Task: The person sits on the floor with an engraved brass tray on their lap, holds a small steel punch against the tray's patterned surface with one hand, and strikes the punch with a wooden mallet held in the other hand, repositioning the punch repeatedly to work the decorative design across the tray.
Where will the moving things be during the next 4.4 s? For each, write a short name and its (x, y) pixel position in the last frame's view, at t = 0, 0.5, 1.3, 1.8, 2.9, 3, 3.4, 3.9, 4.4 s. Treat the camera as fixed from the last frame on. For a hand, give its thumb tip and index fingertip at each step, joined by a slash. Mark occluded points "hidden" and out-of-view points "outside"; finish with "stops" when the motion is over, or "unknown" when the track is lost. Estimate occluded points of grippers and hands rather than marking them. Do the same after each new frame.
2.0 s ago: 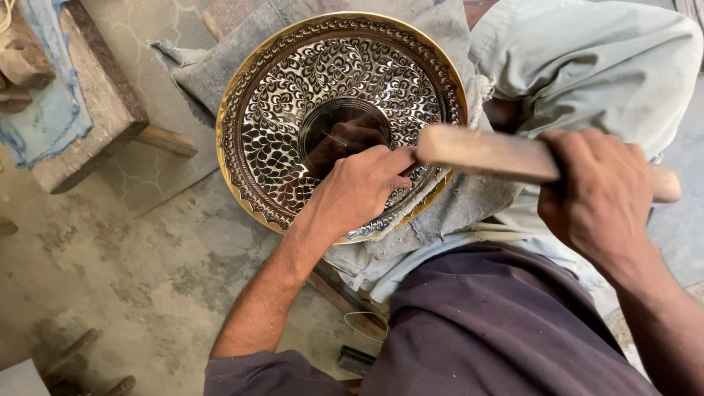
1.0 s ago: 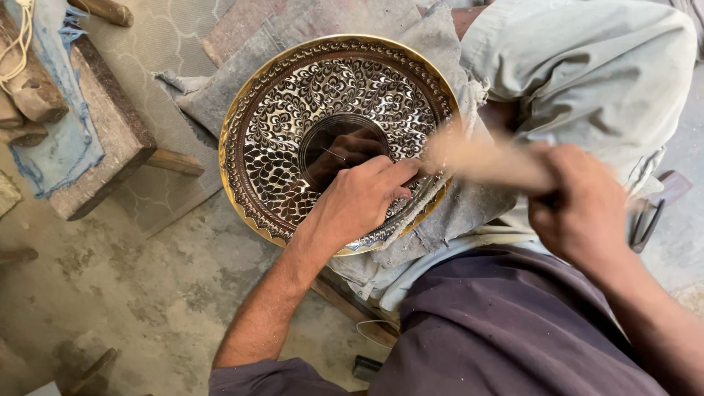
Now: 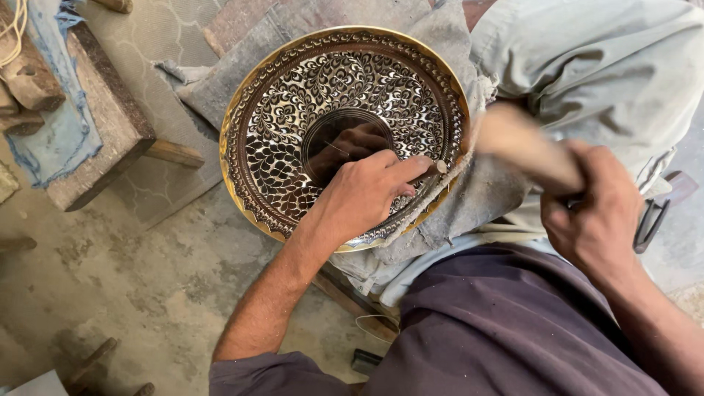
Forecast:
wooden mallet stick: (550, 165) (571, 171) (570, 149) (563, 155) (564, 194) (572, 189) (613, 184) (630, 208) (642, 193)
small steel punch: (432, 171) (429, 176) (427, 178) (430, 182) (430, 196) (433, 194) (382, 245) (351, 351) (375, 278)
left hand: (407, 186)/(428, 163) (405, 186)/(426, 167) (419, 195)/(426, 170) (415, 198)/(428, 175) (413, 209)/(434, 187) (418, 211)/(432, 187) (402, 246)/(391, 232) (376, 347)/(350, 336) (397, 268)/(382, 265)
right hand: (552, 192)/(569, 148) (579, 185)/(573, 151) (553, 173)/(555, 140) (554, 178)/(561, 140) (566, 205)/(558, 163) (560, 206)/(566, 169) (584, 219)/(613, 193) (600, 228)/(631, 202) (612, 215)/(640, 185)

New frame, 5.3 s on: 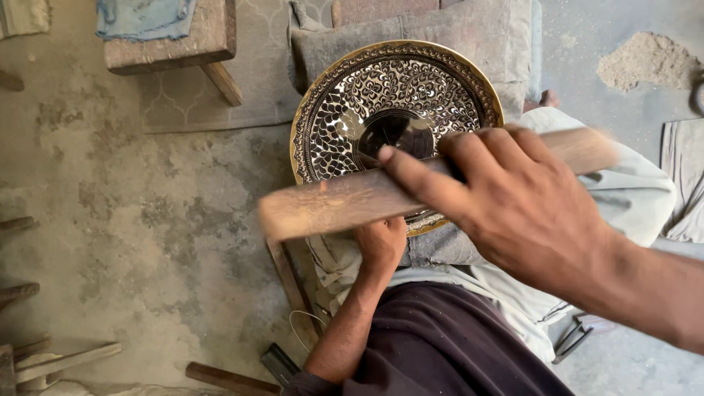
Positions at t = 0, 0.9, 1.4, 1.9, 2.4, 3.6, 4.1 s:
wooden mallet stick: (438, 183) (438, 168) (422, 166) (453, 140) (468, 139) (595, 106) (568, 149)
left hand: (390, 199)/(390, 193) (398, 189)/(378, 180) (391, 187)/(389, 174) (388, 189)/(389, 185) (390, 187)/(390, 176) (433, 159)/(430, 139) (435, 157)/(429, 143)
right hand: (462, 188)/(392, 149) (435, 179)/(378, 145) (446, 165)/(380, 137) (440, 152)/(396, 110) (436, 164)/(400, 116) (559, 148)/(578, 105) (544, 157)/(562, 117)

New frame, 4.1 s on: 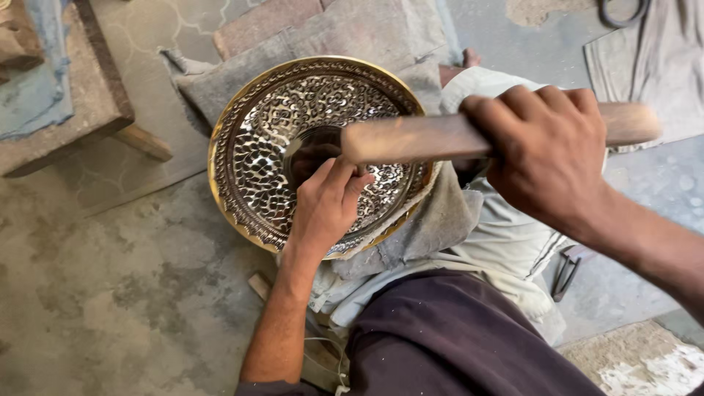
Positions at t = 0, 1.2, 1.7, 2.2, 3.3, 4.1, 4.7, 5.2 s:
wooden mallet stick: (489, 134) (448, 117) (522, 139) (535, 152) (390, 169) (386, 166) (382, 163) (406, 159)
small steel punch: (361, 168) (350, 206) (312, 183) (333, 211) (348, 219) (343, 211) (346, 214) (349, 217)
left hand: (372, 174)/(362, 162) (354, 216)/(347, 198) (318, 191)/(306, 179) (354, 205)/(340, 203) (360, 208)/(349, 208) (359, 205)/(343, 201) stops
right hand: (471, 147)/(474, 105) (436, 149)/(450, 119) (485, 173)/(504, 151) (514, 196)/(530, 154) (392, 175)/(332, 163) (380, 165)/(343, 140) (382, 160)/(344, 130) (403, 165)/(362, 136)

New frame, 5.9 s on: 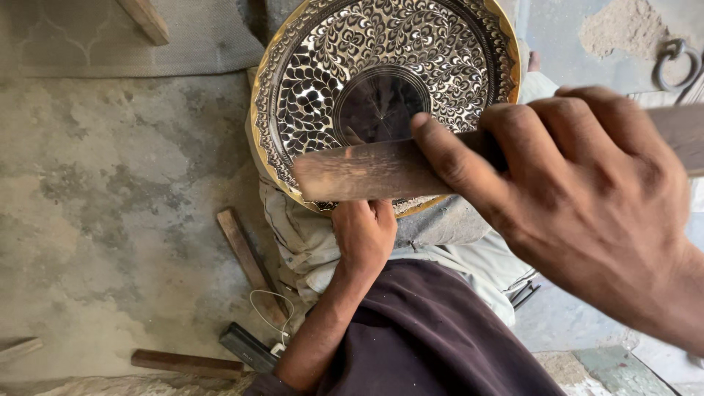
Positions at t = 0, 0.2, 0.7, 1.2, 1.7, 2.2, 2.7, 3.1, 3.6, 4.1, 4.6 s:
wooden mallet stick: (489, 160) (445, 163) (483, 136) (500, 133) (483, 132) (510, 138) (545, 179) (566, 223) (590, 248) (580, 229) (573, 227)
small steel punch: (374, 183) (372, 182) (369, 178) (371, 184) (370, 186) (370, 188) (415, 183) (455, 178) (469, 155) (475, 182) (465, 178)
left hand: (385, 188)/(378, 190) (386, 185)/(379, 182) (391, 177)/(372, 177) (389, 179)/(370, 173) (392, 177)/(373, 175) (388, 181)/(370, 170) (382, 178)/(351, 164) (438, 178)/(444, 168) (468, 186)/(481, 142) (448, 186)/(477, 174) (446, 188)/(465, 173)
right hand: (493, 161)/(431, 117) (473, 168)/(432, 101) (494, 147)/(445, 108) (466, 121)/(434, 70) (479, 140)/(456, 94) (488, 152)/(465, 101) (556, 186)/(555, 123) (545, 243)/(575, 221) (561, 259)/(584, 259) (565, 239)/(593, 222) (562, 240)/(585, 200)

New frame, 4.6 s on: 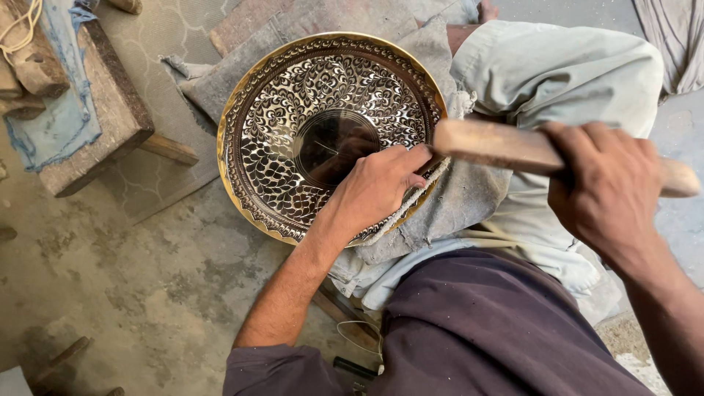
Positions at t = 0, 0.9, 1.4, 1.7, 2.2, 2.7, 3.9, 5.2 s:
wooden mallet stick: (561, 157) (547, 154) (548, 166) (545, 192) (558, 194) (583, 182) (556, 193) (593, 218)
small steel punch: (429, 160) (437, 159) (437, 164) (435, 167) (437, 178) (435, 169) (431, 175) (237, 247)
left hand: (418, 176)/(426, 155) (410, 174)/(429, 155) (405, 176)/(430, 159) (406, 178)/(431, 162) (404, 184)/(439, 170) (413, 180)/(434, 157) (410, 186)/(430, 170) (273, 239)/(243, 233)
right hand: (559, 174)/(557, 125) (548, 179)/(565, 137) (544, 200)/(555, 156) (550, 208)/(556, 163) (553, 216)/(559, 172) (589, 199)/(594, 159) (549, 209)/(557, 166) (561, 226)/(594, 215)

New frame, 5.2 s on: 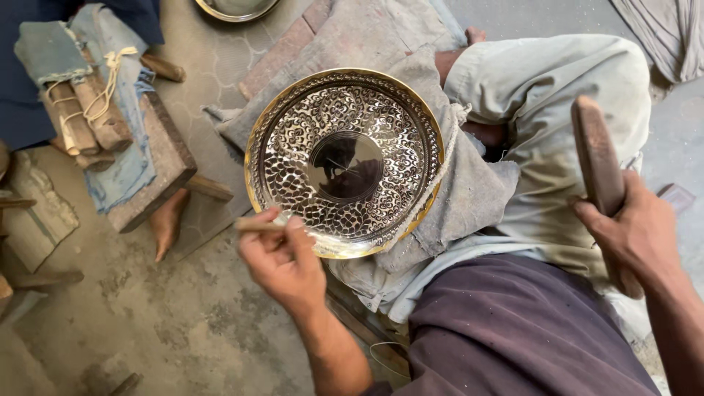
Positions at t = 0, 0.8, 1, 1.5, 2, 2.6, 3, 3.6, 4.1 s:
engraved brass tray: (344, 163) (344, 163) (344, 163) (344, 163) (344, 163) (344, 163) (344, 163) (351, 159) (357, 147)
wooden mallet stick: (605, 192) (599, 176) (567, 129) (526, 99) (513, 99) (521, 104) (534, 112) (440, 99) (447, 43)
small steel punch: (264, 225) (399, 166) (403, 162) (396, 155) (397, 153) (406, 155) (412, 156) (422, 227) (375, 214)
left hand: (294, 218)/(269, 214) (417, 180)/(403, 161) (419, 171)/(405, 155) (414, 162)/(399, 155) (412, 157)/(399, 149) (412, 158)/(401, 147) (418, 161)/(410, 149) (421, 236)/(413, 218) (394, 217)/(378, 206)
right hand: (572, 203)/(606, 191) (577, 211)/(595, 158) (568, 158)/(563, 101) (509, 103)/(479, 68) (514, 104)/(485, 74) (522, 109)/(496, 84) (525, 113)/(495, 94) (453, 121)/(448, 82) (442, 71)/(446, 32)

